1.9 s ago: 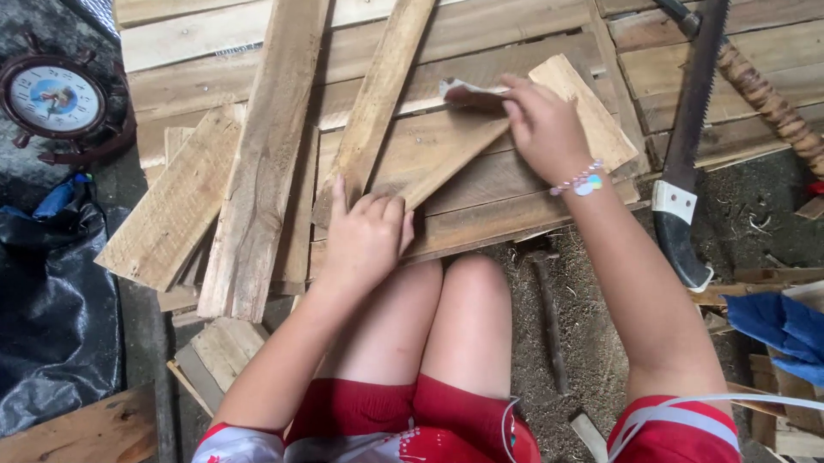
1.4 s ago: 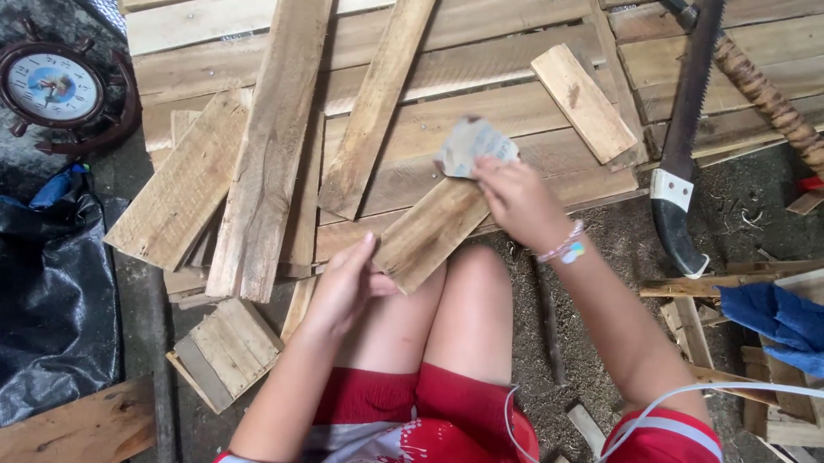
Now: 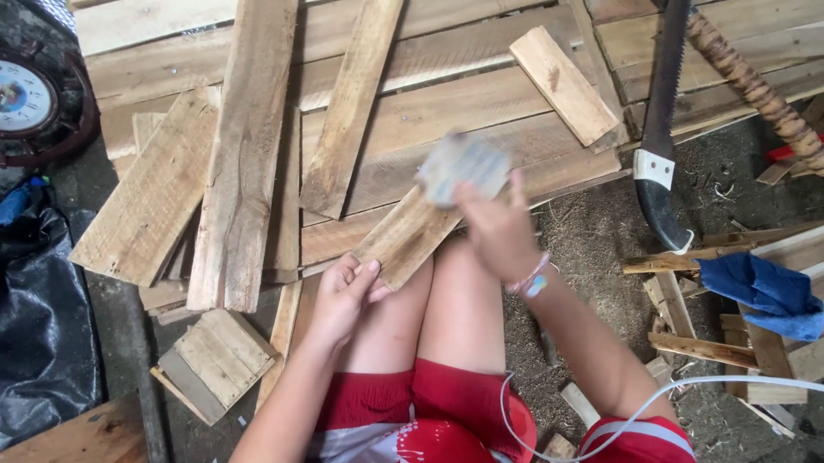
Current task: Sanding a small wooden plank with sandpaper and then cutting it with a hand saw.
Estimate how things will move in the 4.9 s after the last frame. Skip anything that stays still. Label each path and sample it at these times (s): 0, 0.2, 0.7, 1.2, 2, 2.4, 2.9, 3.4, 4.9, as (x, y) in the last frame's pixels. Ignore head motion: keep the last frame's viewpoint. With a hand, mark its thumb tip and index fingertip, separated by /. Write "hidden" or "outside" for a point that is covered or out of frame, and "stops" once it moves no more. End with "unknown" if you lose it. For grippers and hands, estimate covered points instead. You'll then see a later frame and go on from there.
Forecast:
sandpaper sheet: (463, 170) (440, 194) (493, 150) (494, 129) (486, 158) (442, 189) (505, 152) (508, 168) (407, 230)
short wooden plank: (425, 223) (420, 223) (426, 217) (429, 215) (436, 225) (420, 233) (433, 223) (433, 222) (439, 211)
left hand: (374, 264)/(371, 274) (374, 264)/(371, 274) (374, 263)/(371, 273) (379, 270)/(367, 279) (395, 299)/(404, 289) (387, 282)/(387, 293) (389, 283)/(387, 295) (390, 281)/(389, 292) (389, 273)/(393, 267)
right hand: (467, 208)/(454, 196) (466, 228)/(447, 219) (492, 189)/(486, 184) (496, 167)/(489, 164) (472, 205)/(462, 191) (469, 216)/(450, 210) (502, 189)/(495, 182) (501, 208)/(488, 197) (424, 277)/(408, 263)

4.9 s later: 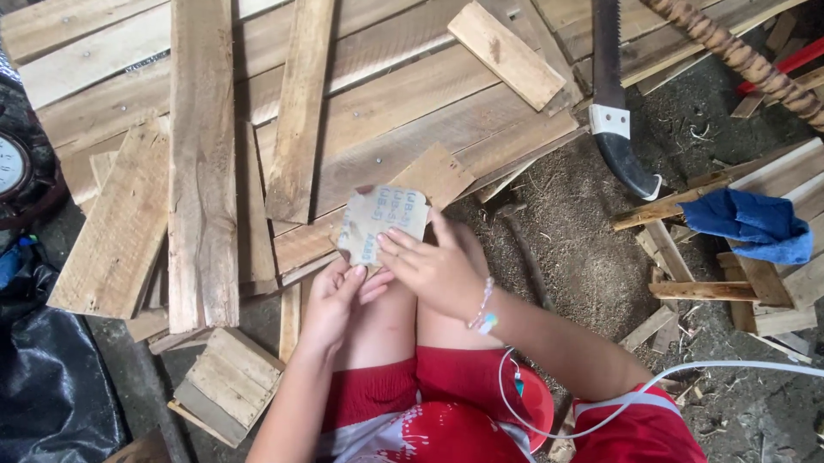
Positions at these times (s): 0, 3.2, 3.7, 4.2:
sandpaper sheet: (384, 224) (445, 146) stops
short wooden plank: (412, 199) (393, 202) stops

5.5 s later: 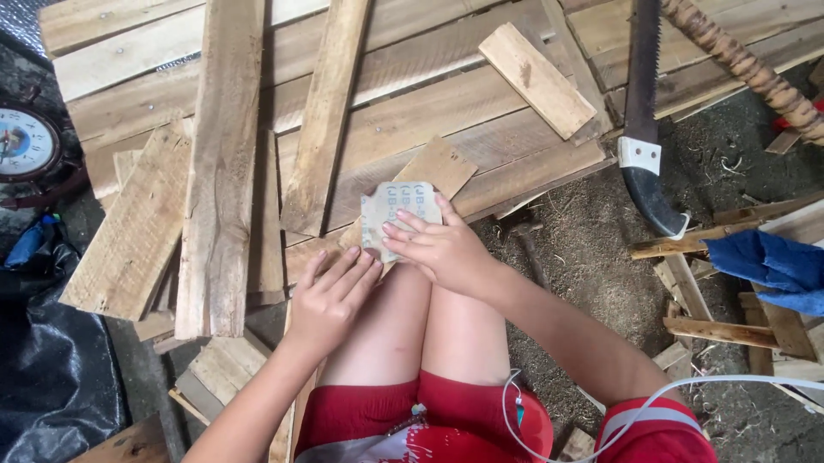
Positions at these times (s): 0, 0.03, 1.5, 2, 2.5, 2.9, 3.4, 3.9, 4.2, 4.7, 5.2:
sandpaper sheet: (399, 219) (398, 217) (439, 144) (398, 217) (415, 192) (497, 125) (415, 169) (393, 210) (457, 144) (435, 160) (418, 173)
short wooden plank: (412, 201) (412, 200) (401, 212) (414, 199) (412, 202) (415, 200) (399, 192) (404, 187) (402, 198) (397, 198) (396, 194)
left hand: (374, 281)/(380, 268) (373, 282)/(379, 268) (370, 286)/(374, 273) (370, 285)/(373, 272) (371, 285)/(374, 272) (379, 282)/(381, 255) (334, 230)/(350, 243) (348, 238)/(358, 251) (347, 240)/(356, 252) (347, 237)/(355, 249) (351, 234)/(355, 241)
right hand: (414, 244)/(392, 239) (417, 241)/(395, 234) (431, 192)/(418, 183) (411, 240)/(388, 225) (425, 230)/(406, 220) (487, 160)/(480, 142) (408, 224)/(388, 209) (401, 232)/(383, 224) (445, 188)/(429, 180) (418, 209)/(409, 196) (413, 209)/(402, 207)

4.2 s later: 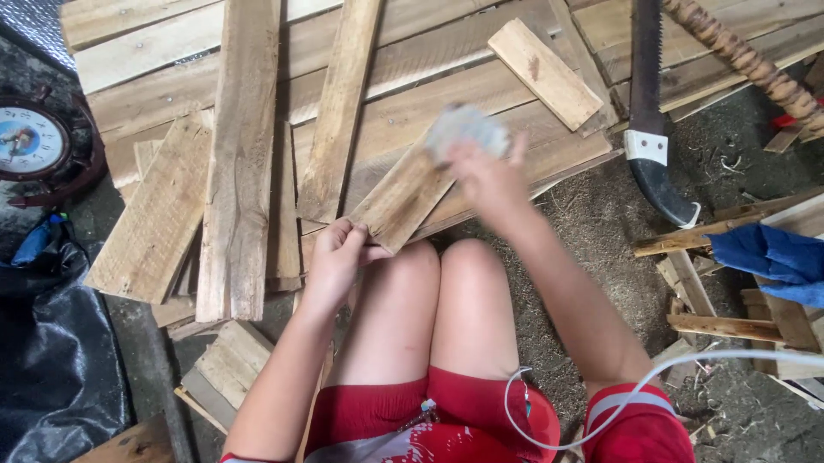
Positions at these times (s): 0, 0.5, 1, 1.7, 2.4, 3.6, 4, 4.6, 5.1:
sandpaper sheet: (466, 136) (442, 154) (427, 164) (440, 115) (406, 181) (420, 217) (420, 205) (464, 192) (487, 184)
short wooden plank: (412, 190) (402, 193) (405, 185) (408, 195) (439, 175) (452, 206) stops
left hand: (366, 224)/(374, 236) (367, 220)/(374, 232) (371, 217)/(374, 225) (378, 231)/(372, 230) (388, 235)/(385, 228) (407, 269)/(373, 207) (406, 268)/(351, 193) (407, 269)/(362, 203) (408, 266)/(370, 206)
right hand: (459, 175)/(444, 167) (434, 196)/(424, 183) (429, 194)/(418, 193) (437, 155)/(420, 144) (411, 215)/(394, 199) (417, 247)/(404, 231) (436, 226)/(418, 205) (469, 229)/(453, 216) (488, 230)/(472, 208)

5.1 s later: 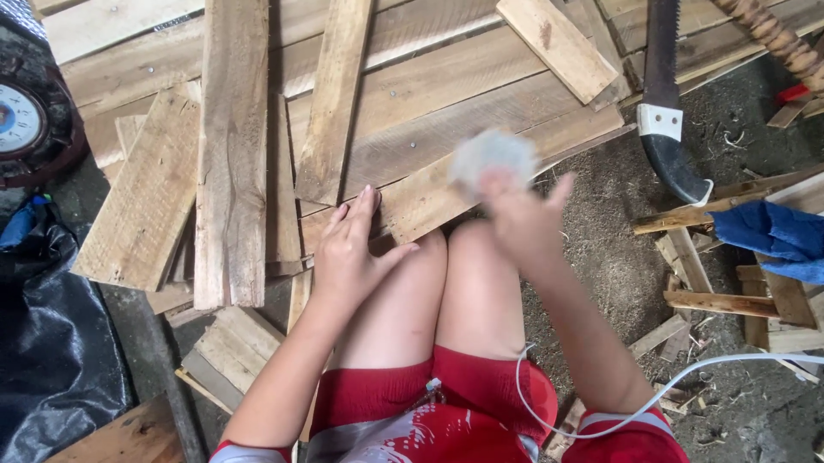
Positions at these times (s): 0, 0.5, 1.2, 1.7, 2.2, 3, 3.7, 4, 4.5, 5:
sandpaper sheet: (492, 162) (539, 141) (426, 201) (443, 159) (490, 128) (451, 193) (512, 154) (487, 158) (467, 165) (484, 154)
right hand: (492, 211)/(475, 188) (527, 184)/(516, 169) (442, 233)/(425, 217) (450, 198)/(434, 186) (476, 175)/(462, 161) (461, 226)/(447, 210) (499, 198)/(486, 177) (481, 203)/(466, 186) (468, 203)/(454, 189) (477, 197)/(464, 184)

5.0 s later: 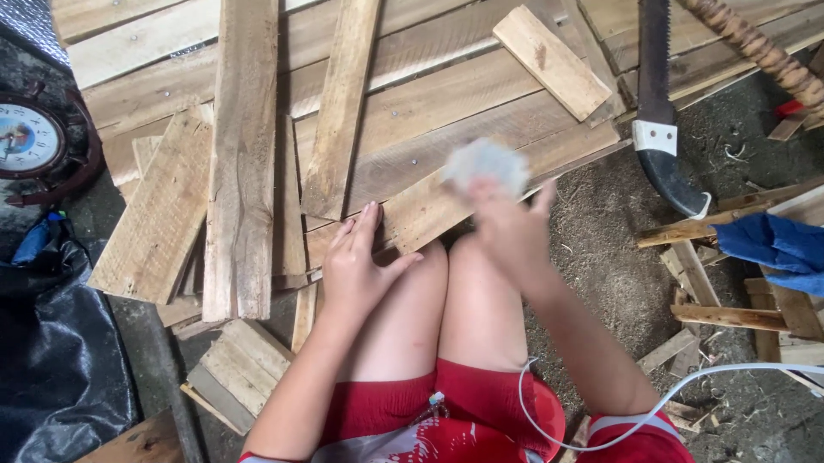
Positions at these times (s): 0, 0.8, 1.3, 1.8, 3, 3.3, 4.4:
sandpaper sheet: (485, 170) (557, 138) (625, 178) (633, 202) (619, 212) (612, 205) (580, 196)
short wooden plank: (451, 197) (457, 195) (470, 167) (565, 64) outside outside (511, 36)
long narrow wooden plank: (344, 96) (344, 96) (344, 96) (344, 96) (344, 96) (344, 96) (336, 81)
left hand: (418, 260)/(373, 201) (420, 264)/(381, 203) (405, 219)/(401, 210) (505, 71)/(500, 70) (499, 12)/outside (497, 35)/(499, 40) (354, 157)/(331, 126)
right hand: (479, 212)/(466, 199) (555, 171)/(554, 155) (632, 199)/(615, 197) (644, 222)/(626, 243) (628, 233)/(612, 257) (621, 225)/(605, 247) (590, 215)/(568, 222)

